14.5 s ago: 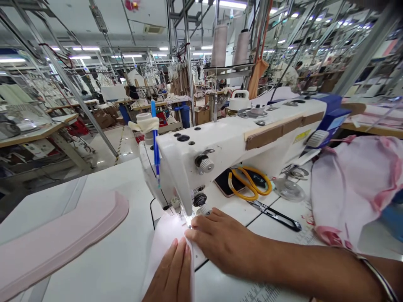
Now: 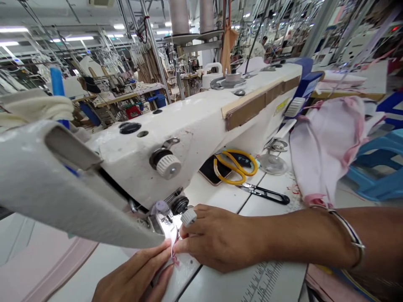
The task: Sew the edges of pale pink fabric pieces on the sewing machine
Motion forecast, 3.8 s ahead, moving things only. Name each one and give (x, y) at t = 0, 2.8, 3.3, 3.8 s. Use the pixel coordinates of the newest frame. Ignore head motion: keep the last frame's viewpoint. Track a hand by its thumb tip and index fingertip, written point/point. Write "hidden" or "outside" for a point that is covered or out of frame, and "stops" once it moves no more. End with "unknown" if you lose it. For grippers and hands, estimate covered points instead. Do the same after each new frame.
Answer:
pale pink fabric piece: (166, 256) (113, 225) stops
right hand: (190, 251)/(176, 250) (185, 256)/(178, 254) (185, 250)/(176, 249) (188, 244)/(180, 239)

